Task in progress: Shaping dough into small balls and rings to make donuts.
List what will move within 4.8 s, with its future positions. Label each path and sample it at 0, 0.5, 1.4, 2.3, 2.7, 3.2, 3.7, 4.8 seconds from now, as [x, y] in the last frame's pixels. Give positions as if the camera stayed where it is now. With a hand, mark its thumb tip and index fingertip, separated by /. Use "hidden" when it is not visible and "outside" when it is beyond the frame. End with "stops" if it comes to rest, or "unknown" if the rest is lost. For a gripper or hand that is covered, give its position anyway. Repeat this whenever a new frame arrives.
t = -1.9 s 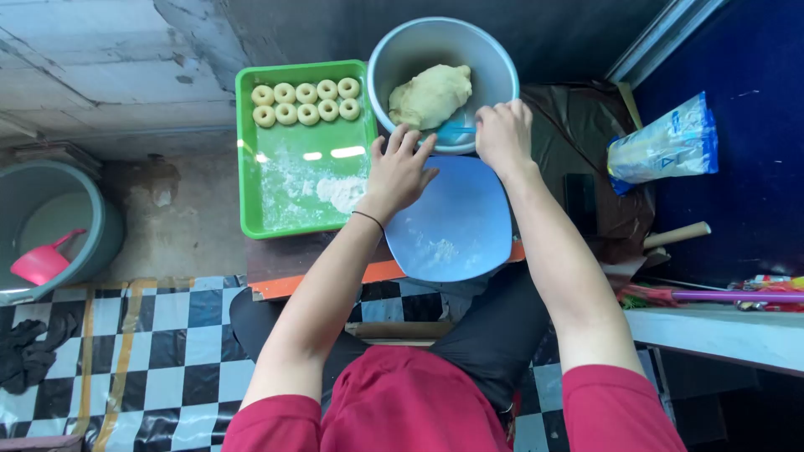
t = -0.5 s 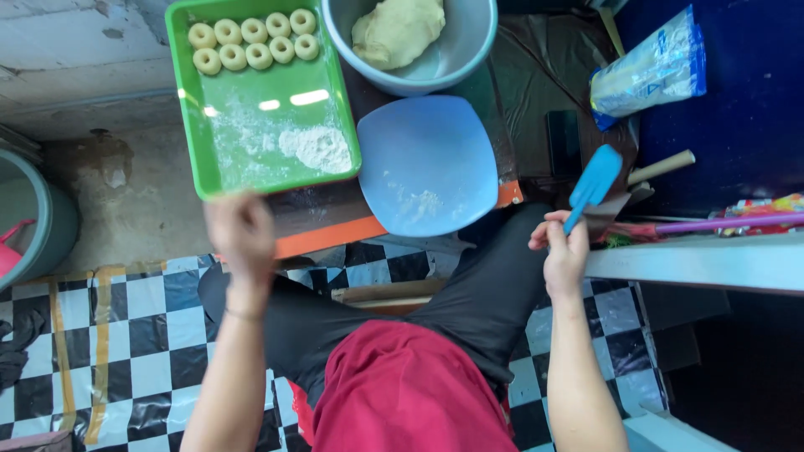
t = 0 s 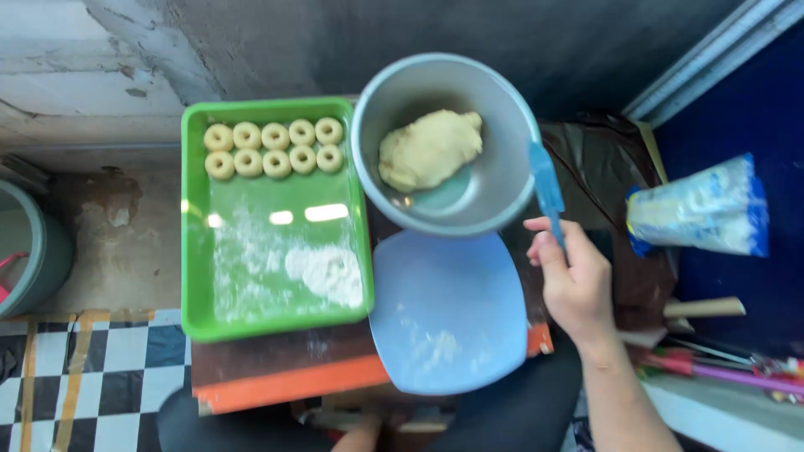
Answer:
blue spatula: [549, 198] [605, 145] [549, 103] [523, 223] [535, 226] [528, 223] [548, 229] [466, 86]
large lump of dough: [430, 149] [430, 149] [430, 149] [430, 122] [437, 115] [437, 115] [435, 112] [430, 98]
grey mixing bowl: [446, 144] [446, 144] [446, 144] [446, 144] [437, 93] [428, 81] stops
left hand: [408, 384]/[398, 387] [427, 365]/[416, 369] [447, 180]/[447, 171] [455, 149]/[459, 152] [466, 199]/[463, 175] [445, 149]/[428, 156] [435, 129]/[423, 122] [407, 107]/[402, 97]
right hand: [542, 234]/[526, 227] [594, 197]/[572, 190] [532, 151]/[519, 150] [509, 259]/[502, 253] [514, 258]/[508, 253] [510, 253]/[501, 249] [527, 265]/[519, 255] [461, 127]/[448, 124]

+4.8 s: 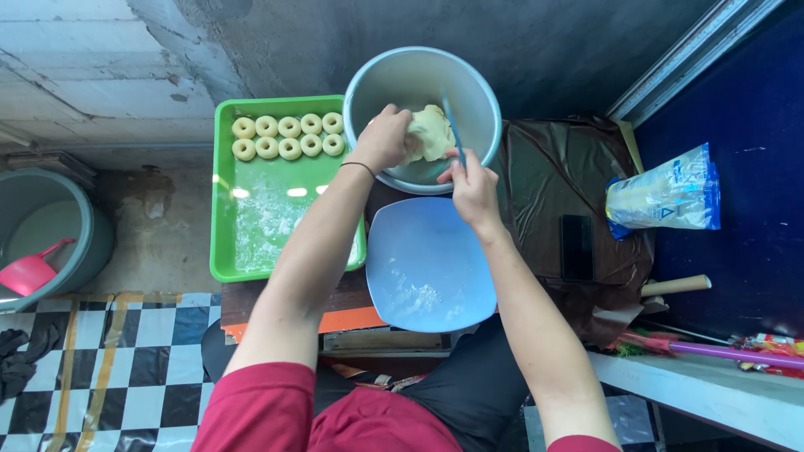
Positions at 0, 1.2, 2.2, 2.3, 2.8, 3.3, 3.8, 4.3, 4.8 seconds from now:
blue spatula: [455, 133] [440, 134] [454, 134] [454, 141] [453, 157] stops
large lump of dough: [428, 133] [417, 166] [401, 173] stops
small piece of dough: hidden hidden [362, 58] [354, 93] [355, 121] hidden hidden hidden [448, 252]
left hand: [408, 138]/[405, 128] [417, 140]/[414, 129] [395, 100]/[379, 36] [383, 118]/[370, 78] [369, 110]/[378, 125] [320, 165]/[334, 213] [391, 250]/[445, 241] [382, 297]/[373, 285] [389, 297]/[390, 292]
right hand: [457, 161]/[445, 158] [445, 165]/[437, 172] [462, 169]/[455, 161] [465, 168]/[461, 149] [386, 161]/[381, 154] [431, 166]/[420, 149] [413, 320]/[403, 288] [440, 263]/[440, 234] [454, 262]/[458, 264]

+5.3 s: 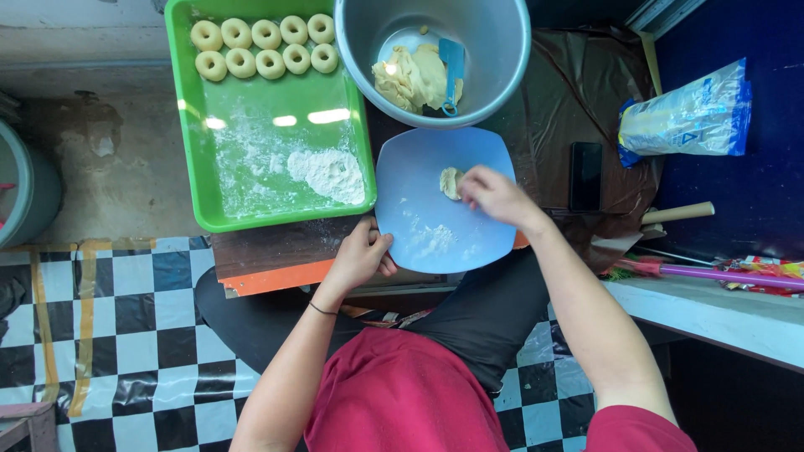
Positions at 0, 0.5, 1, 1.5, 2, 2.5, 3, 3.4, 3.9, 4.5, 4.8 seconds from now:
small piece of dough: [450, 183] [451, 185] [450, 183] [466, 189] [461, 179] [460, 179] [469, 189] [466, 183] [463, 190] [465, 188] [457, 190]
right hand: [467, 183]/[461, 189] [466, 197]/[453, 183] [453, 179]/[443, 170] [481, 210]/[460, 188] [470, 179]/[469, 173] [472, 176]/[465, 167] [478, 203]/[467, 184] [460, 190]/[466, 179] [465, 186]/[462, 185] [467, 184]/[465, 181] [455, 186]/[458, 184]

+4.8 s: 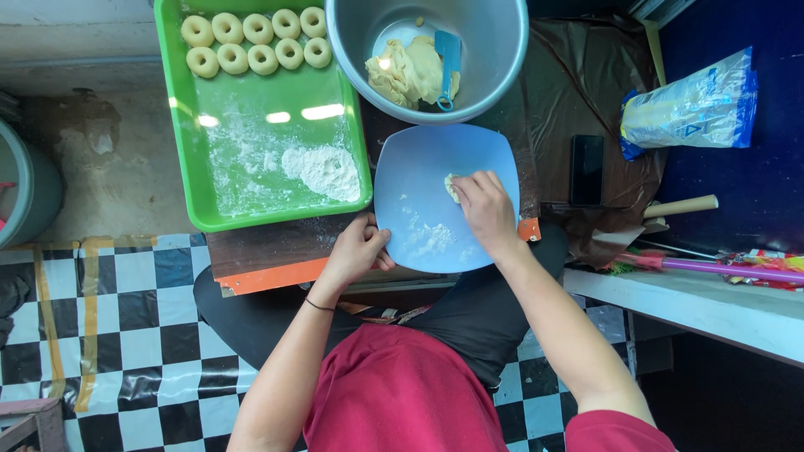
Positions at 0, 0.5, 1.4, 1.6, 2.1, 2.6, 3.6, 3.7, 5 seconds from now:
small piece of dough: [452, 188] [455, 182] [452, 182] [452, 182] [452, 182] [449, 186] [444, 232] [450, 231] [460, 237]
left hand: [385, 233]/[385, 230] [387, 233]/[385, 230] [381, 231]/[383, 227] [380, 231]/[381, 225] [380, 230]/[381, 224] [381, 231]/[381, 228] [434, 221]/[441, 221] [438, 234]/[441, 217] [454, 253]/[452, 206]
right hand: [451, 184]/[454, 182] [457, 182]/[453, 178] [363, 65]/[361, 42] [375, 66]/[373, 68] [437, 62]/[429, 55] [448, 200]/[446, 183] [464, 222]/[453, 211] [473, 216]/[468, 202] [488, 227]/[480, 224]

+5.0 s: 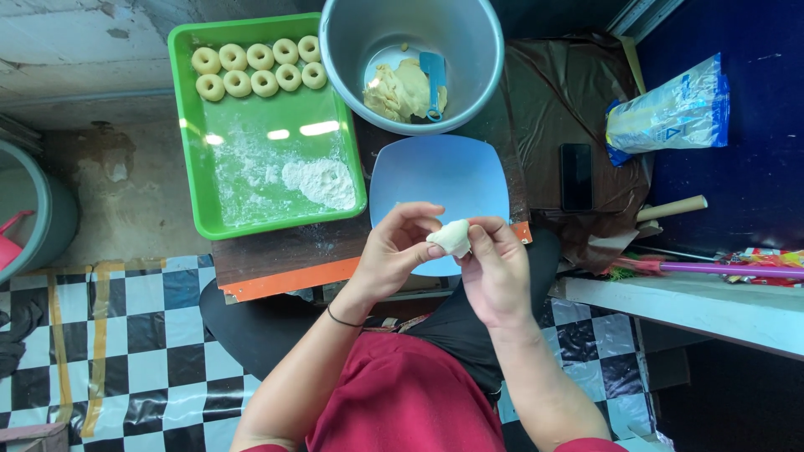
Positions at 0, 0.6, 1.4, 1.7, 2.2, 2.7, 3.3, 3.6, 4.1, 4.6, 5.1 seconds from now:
small piece of dough: [451, 237] [451, 230] [456, 219] [466, 228] [460, 232] [457, 221] [451, 193] [438, 198] [439, 194] stops
left hand: [445, 252]/[442, 209] [449, 244]/[441, 229] [450, 228]/[445, 217] [452, 234]/[457, 215] [450, 241]/[450, 229] [443, 229]/[450, 215] [378, 240]/[372, 233] [385, 238]/[382, 232] stops
right hand: [477, 228]/[470, 225] [467, 238]/[475, 224] [470, 236]/[471, 213] [468, 239]/[473, 213] [465, 236]/[465, 215] [460, 233]/[463, 212] [457, 174]/[464, 180] [442, 200]/[442, 208] [435, 195]/[439, 199] [439, 202]/[440, 181] [467, 181]/[466, 198]

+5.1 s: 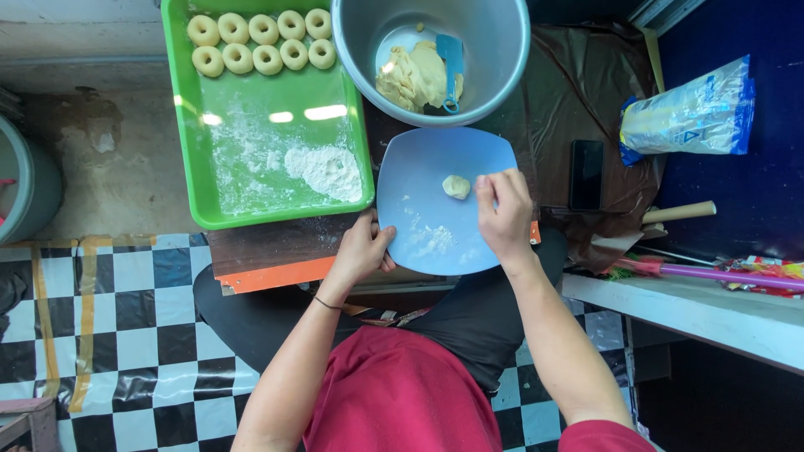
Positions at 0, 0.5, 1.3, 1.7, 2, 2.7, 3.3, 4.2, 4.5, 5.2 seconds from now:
small piece of dough: [456, 187] [456, 187] [455, 186] [454, 185] [474, 174] [458, 184] [456, 187] [455, 183] [451, 181] [452, 189]
right hand: [481, 177]/[479, 194] [470, 149]/[486, 178] [441, 177]/[449, 197] [463, 173]/[464, 161] [475, 172]/[477, 144] [466, 171]/[467, 183] [456, 160]/[459, 178] [452, 185]/[462, 177] [444, 212]/[443, 192] [453, 193]/[442, 177]

